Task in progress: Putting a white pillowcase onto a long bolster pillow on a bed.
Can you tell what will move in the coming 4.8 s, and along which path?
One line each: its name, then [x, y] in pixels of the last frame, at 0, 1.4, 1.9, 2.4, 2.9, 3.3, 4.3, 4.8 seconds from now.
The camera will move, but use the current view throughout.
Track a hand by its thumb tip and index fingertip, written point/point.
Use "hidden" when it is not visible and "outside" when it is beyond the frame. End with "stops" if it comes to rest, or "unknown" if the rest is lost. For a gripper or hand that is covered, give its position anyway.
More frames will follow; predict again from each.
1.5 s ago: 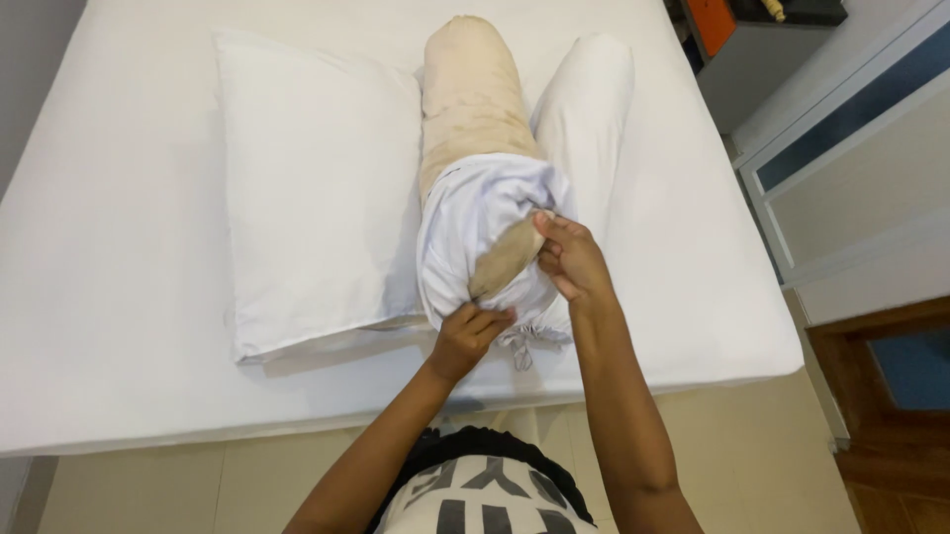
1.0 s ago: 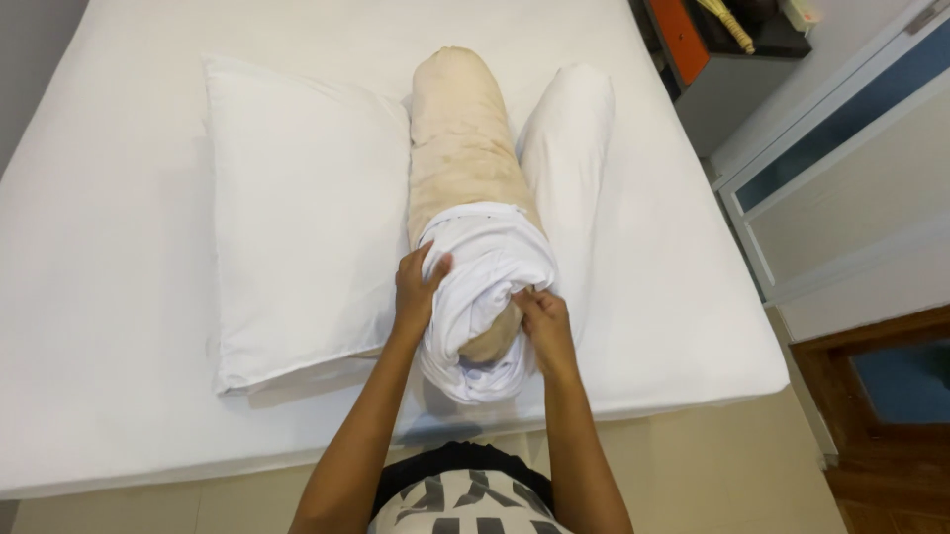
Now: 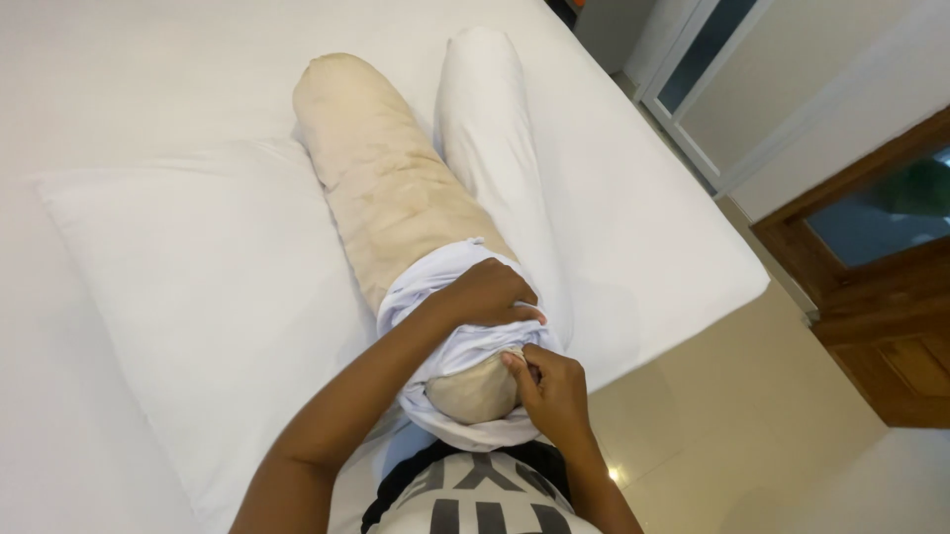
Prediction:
beige bolster pillow: [413, 230] [426, 204] [417, 204] [409, 215] [418, 165] [392, 145] [381, 147] [384, 135]
white bolster pillowcase: [453, 319] [449, 272] [454, 277] [426, 288] [451, 237] [441, 228] [414, 213] [442, 214]
left hand: [539, 315]/[531, 298] [522, 391]/[519, 388] [514, 291]/[489, 275] [454, 286]/[453, 297] [440, 239]/[438, 268] [397, 186]/[405, 212] [372, 210]/[381, 253] [394, 151]/[401, 192]
right hand: [506, 356]/[524, 384] [532, 230]/[538, 248] [492, 264]/[494, 281] [408, 256]/[409, 252] [542, 180]/[546, 178] [503, 258]/[517, 275] [477, 200]/[486, 214] [468, 275]/[461, 276]

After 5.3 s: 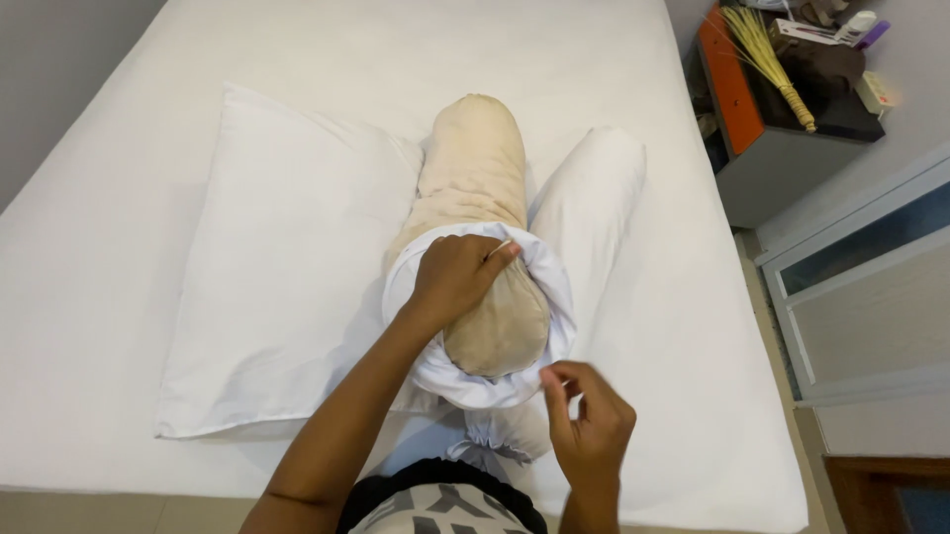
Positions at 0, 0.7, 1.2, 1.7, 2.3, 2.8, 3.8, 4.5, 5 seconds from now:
beige bolster pillow: [469, 223] [465, 234] [467, 241] [475, 206] [491, 263] [482, 280] [494, 269] [566, 272] [551, 285]
white bolster pillowcase: [482, 297] [471, 290] [458, 277] [464, 225] [510, 327] [497, 374] [509, 343] [593, 322] [546, 319]
left hand: [512, 252]/[494, 279] [467, 288]/[438, 252] [437, 307]/[398, 270] [474, 338]/[444, 310] [463, 304]/[455, 280] [533, 322]/[506, 304] [437, 321]/[435, 331] [555, 255]/[553, 262] [533, 197]/[519, 204]
right hand: [516, 382]/[538, 376] [496, 295]/[506, 326] [561, 321]/[539, 316] [546, 302]/[526, 299] [573, 426]/[570, 445] [493, 468]/[509, 468] [567, 422]/[566, 420] [623, 376]/[679, 388] [600, 422]/[609, 462]

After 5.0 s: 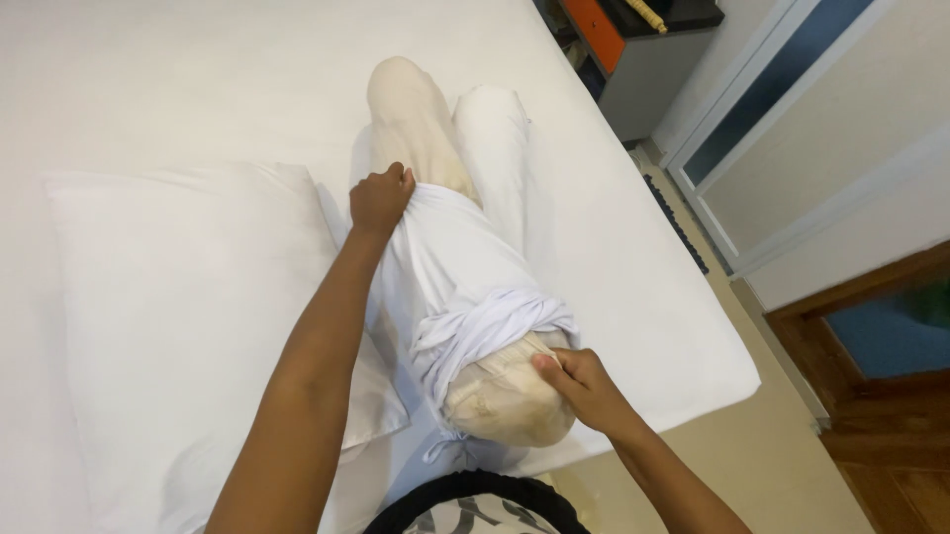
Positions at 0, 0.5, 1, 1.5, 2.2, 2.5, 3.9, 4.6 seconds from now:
beige bolster pillow: [453, 249] [479, 268] [458, 256] [418, 275] [413, 270] [416, 248] [409, 257] [396, 274]
white bolster pillowcase: [468, 282] [497, 312] [464, 278] [430, 333] [425, 319] [434, 272] [423, 279] [416, 287]
left hand: [408, 170]/[397, 181] [422, 212]/[414, 231] [356, 204]/[356, 230] [439, 238]/[435, 217] [438, 248]/[426, 243] [391, 185]/[386, 191] [394, 167]/[386, 175] [380, 216]/[367, 228]
right hand: [537, 357]/[558, 389] [658, 388]/[632, 377] [630, 366]/[603, 355] [513, 430]/[523, 456] [530, 344]/[518, 345] [441, 336]/[459, 355] [500, 421]/[515, 451] [479, 407]/[513, 374]

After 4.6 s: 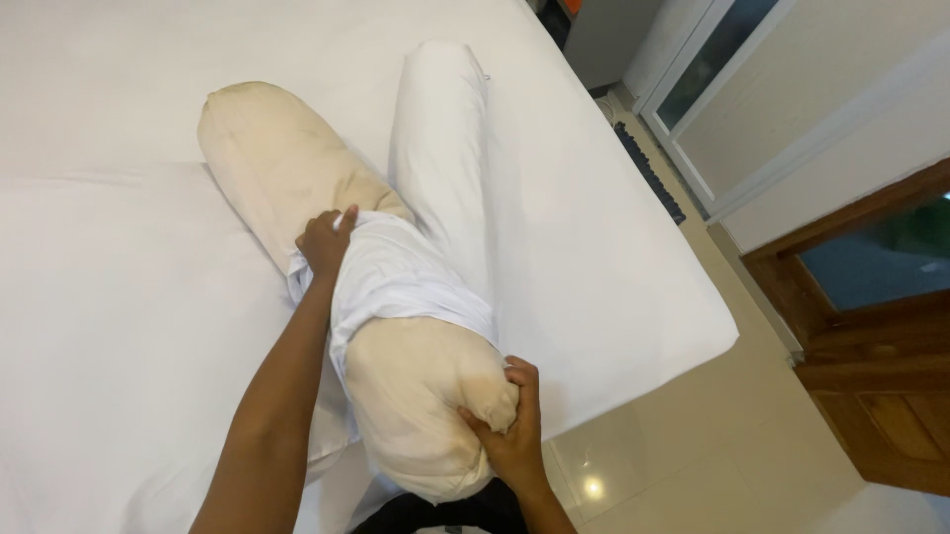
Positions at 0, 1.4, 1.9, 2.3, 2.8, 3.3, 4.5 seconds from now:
beige bolster pillow: [371, 274] [399, 282] [426, 283] [384, 294] [419, 300] [462, 246] [405, 286]
white bolster pillowcase: [398, 282] [408, 291] [437, 282] [394, 308] [375, 270] [446, 236] [381, 259]
left hand: [352, 209]/[340, 221] [302, 211]/[300, 234] [453, 217]/[451, 182] [425, 243]/[405, 227] [247, 139]/[254, 164] [395, 273]/[392, 226] [456, 317]/[442, 301]
right hand: [464, 417]/[498, 380] [563, 478]/[551, 459] [539, 340]/[587, 323] [479, 391]/[520, 364] [610, 490]/[623, 486] [595, 387]/[603, 379] [502, 425]/[518, 370]

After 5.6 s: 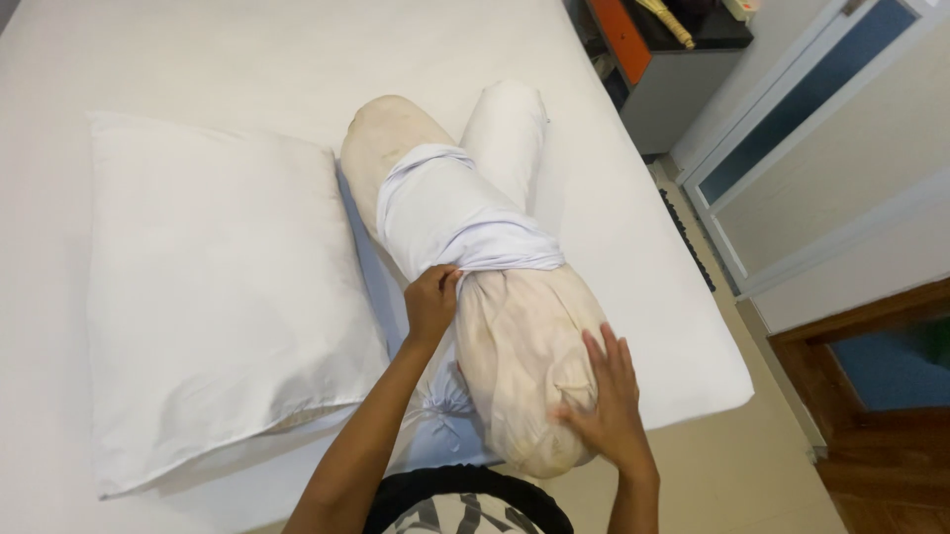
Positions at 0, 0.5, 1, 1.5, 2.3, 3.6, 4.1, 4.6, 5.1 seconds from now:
beige bolster pillow: [468, 249] [466, 242] [451, 223] [435, 238] [420, 237] [416, 256] [410, 272] [383, 261] [394, 280]
white bolster pillowcase: [457, 220] [456, 226] [440, 197] [429, 213] [412, 220] [407, 238] [402, 247] [377, 247] [385, 266]
left hand: [459, 273]/[457, 271] [460, 310]/[465, 304] [410, 277]/[409, 260] [391, 298]/[394, 299] [393, 303]/[391, 302] [386, 310]/[374, 309] [432, 314]/[424, 285] [351, 362]/[343, 349] [354, 373]/[361, 362]
right hand: [546, 417]/[582, 339] [527, 395]/[554, 366] [547, 374]/[551, 359] [501, 292]/[508, 272] [448, 233]/[451, 218] [480, 278]/[475, 267] [465, 297]/[471, 297] [470, 335]/[473, 306] [366, 396]/[356, 382]

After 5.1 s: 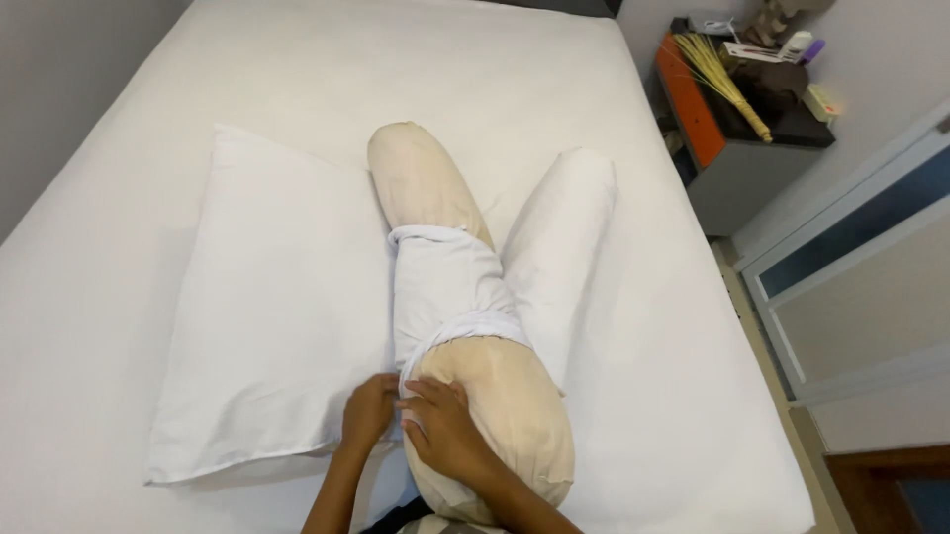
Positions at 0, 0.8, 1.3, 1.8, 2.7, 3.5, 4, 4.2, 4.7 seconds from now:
beige bolster pillow: [457, 304] [473, 287] [481, 292] [472, 288] [506, 281] [482, 280] [477, 276] [475, 277] [483, 292]
white bolster pillowcase: [451, 289] [472, 275] [478, 285] [467, 281] [507, 282] [482, 280] [478, 276] [475, 273] [485, 292]
left hand: [401, 387]/[408, 377] [490, 358]/[482, 357] [519, 372]/[506, 351] [463, 355]/[455, 364] [503, 377]/[507, 374] [447, 359]/[432, 342] [454, 393]/[444, 359] [502, 408]/[479, 352] [476, 419]/[469, 400]
right hand: [417, 418]/[409, 401] [527, 356]/[533, 350] [538, 359]/[538, 347] [529, 317]/[519, 326] [532, 382]/[542, 376] [539, 365]/[532, 339] [529, 348]/[538, 337] [516, 362]/[528, 357] [585, 376]/[580, 356]

